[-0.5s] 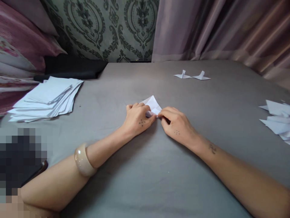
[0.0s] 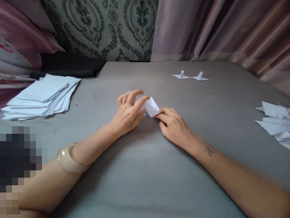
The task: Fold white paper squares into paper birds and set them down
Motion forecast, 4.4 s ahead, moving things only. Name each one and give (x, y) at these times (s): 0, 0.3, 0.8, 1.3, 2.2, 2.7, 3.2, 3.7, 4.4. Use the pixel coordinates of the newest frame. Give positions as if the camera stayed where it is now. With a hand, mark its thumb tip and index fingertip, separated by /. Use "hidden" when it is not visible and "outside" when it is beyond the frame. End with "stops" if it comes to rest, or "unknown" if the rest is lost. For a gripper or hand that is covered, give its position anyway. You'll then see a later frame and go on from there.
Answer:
white folded origami paper: (151, 107) (151, 107) (152, 106) (152, 106) (152, 107) (150, 100) (150, 108) stops
left hand: (142, 110)/(148, 102) (147, 110)/(143, 99) (149, 119)/(153, 119) (148, 122)/(155, 121) (153, 124)/(152, 123) (147, 113)/(151, 106) (151, 120)/(145, 122) (151, 114)/(147, 117) (150, 114)/(147, 117)
right hand: (163, 120)/(153, 119) (163, 119)/(152, 118) (163, 119)/(153, 119) (162, 115)/(165, 119) (160, 114)/(161, 113) (165, 112)/(160, 116) (159, 118)/(159, 119) (160, 115)/(161, 117) (163, 120)/(155, 120)

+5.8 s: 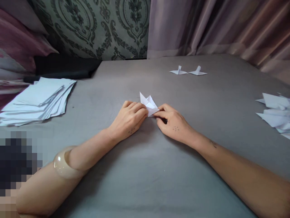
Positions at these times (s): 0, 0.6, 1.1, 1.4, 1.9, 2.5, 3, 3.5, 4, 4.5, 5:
white folded origami paper: (150, 105) (150, 106) (151, 105) (152, 105) (151, 107) (157, 116) (145, 103) (147, 101) (148, 101) (150, 105) (151, 106)
left hand: (147, 115)/(147, 115) (148, 120)/(152, 119) (152, 122)/(158, 118) (154, 123)/(160, 117) (139, 113)/(154, 101) (152, 105)/(155, 111) (137, 95)/(139, 100) (144, 100)/(146, 102) (143, 100)/(145, 108) (147, 105)/(147, 101) (146, 107)/(146, 107)
right hand: (160, 118)/(150, 118) (160, 113)/(162, 117) (165, 107)/(165, 109) (163, 108)/(162, 110) (157, 112)/(155, 108) (165, 90)/(160, 92) (156, 100)/(155, 103) (150, 105)/(149, 102) (155, 104)/(153, 102) (157, 105)/(155, 100) (159, 105)/(156, 104)

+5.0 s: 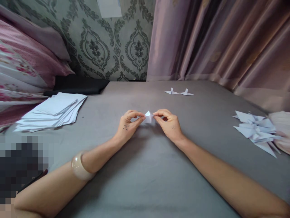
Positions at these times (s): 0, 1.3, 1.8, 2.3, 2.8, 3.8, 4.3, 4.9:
left hand: (145, 118)/(145, 118) (149, 120)/(145, 121) stops
right hand: (155, 117)/(153, 116) (148, 123)/(148, 120) (148, 120)/(149, 118) (149, 119)/(148, 118) (149, 120)/(151, 120) (149, 118)/(154, 114) (151, 119)/(153, 117) (150, 120)/(150, 120)

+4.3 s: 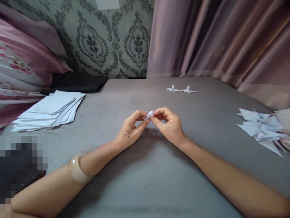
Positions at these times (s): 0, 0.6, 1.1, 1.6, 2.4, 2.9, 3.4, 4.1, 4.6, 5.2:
white folded origami paper: (149, 115) (149, 116) (149, 116) (149, 118) (146, 126) (148, 122) (149, 117) (151, 124) (152, 123) (153, 121)
right hand: (151, 118)/(154, 115) (151, 119)/(151, 119) (150, 120)/(150, 120) (152, 120)/(152, 121) (148, 122)/(150, 118) (148, 120)/(150, 123) (150, 120)/(152, 120) (160, 125)/(153, 123) (155, 125)/(153, 124) (156, 119)/(157, 122)

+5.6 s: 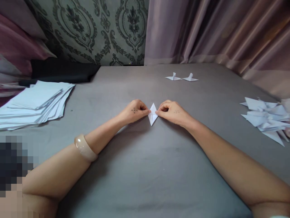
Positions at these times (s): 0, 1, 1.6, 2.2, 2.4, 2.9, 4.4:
white folded origami paper: (153, 114) (153, 115) (153, 115) (154, 115) (156, 108) (159, 107) (155, 115)
left hand: (151, 111)/(145, 116) (146, 117)/(153, 119) (141, 115)/(149, 118) (151, 113)/(148, 115) (153, 108)/(150, 108) (156, 110)/(152, 108) (148, 114)/(151, 116)
right hand: (157, 112)/(160, 115) (159, 115)/(155, 117) (166, 117)/(157, 120) (166, 111)/(159, 111) (165, 109)/(161, 102) (156, 107)/(155, 107) (161, 115)/(157, 120)

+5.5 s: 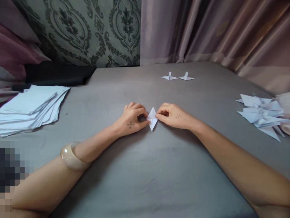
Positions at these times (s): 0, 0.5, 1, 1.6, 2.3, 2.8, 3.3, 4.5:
white folded origami paper: (152, 119) (153, 118) (153, 119) (152, 118) (153, 119) (156, 119) (157, 114) (159, 114)
left hand: (150, 122)/(148, 119) (149, 117)/(148, 118) (149, 118)/(147, 118) (149, 128)/(151, 125) (150, 117)/(150, 120) (155, 117)/(151, 117) (158, 114)/(156, 114) (156, 115)/(158, 113)
right hand: (157, 116)/(158, 120) (156, 116)/(159, 119) (156, 116)/(158, 119) (162, 123)/(152, 122) (164, 124)/(155, 125) (161, 119)/(159, 107) (159, 111)/(161, 104) (161, 112)/(158, 113)

